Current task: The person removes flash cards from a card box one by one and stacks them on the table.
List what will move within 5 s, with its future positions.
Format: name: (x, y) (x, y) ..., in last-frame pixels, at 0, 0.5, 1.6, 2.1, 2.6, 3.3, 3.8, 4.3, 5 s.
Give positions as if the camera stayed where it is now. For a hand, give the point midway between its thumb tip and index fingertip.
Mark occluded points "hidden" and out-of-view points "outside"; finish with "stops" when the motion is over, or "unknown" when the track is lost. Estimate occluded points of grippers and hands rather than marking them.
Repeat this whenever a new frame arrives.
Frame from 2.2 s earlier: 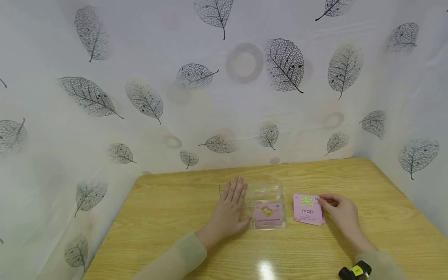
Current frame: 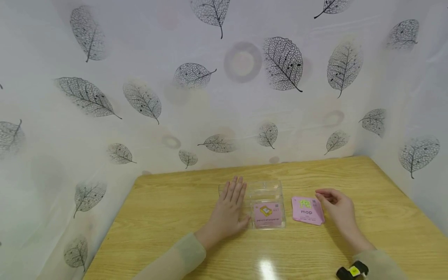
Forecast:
right hand: (318, 194) (315, 193) (306, 195) (299, 196) (293, 199) (287, 202) (285, 204) (283, 205) (280, 206)

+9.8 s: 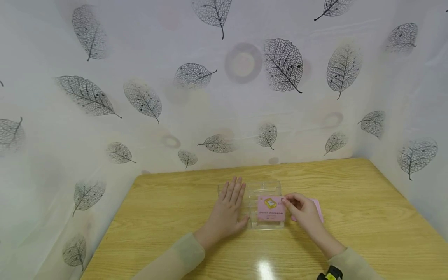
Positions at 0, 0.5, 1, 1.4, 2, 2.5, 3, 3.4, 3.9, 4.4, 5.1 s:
pink "pencil sharpener" flash card: (272, 208) (274, 207) (279, 207) (282, 206) (286, 205) (290, 205) (294, 204) (298, 205) (304, 204) stops
right hand: (283, 201) (286, 200) (290, 199) (293, 198) (298, 197) (302, 197) (306, 196) (310, 196) (315, 196) (316, 197) (315, 199)

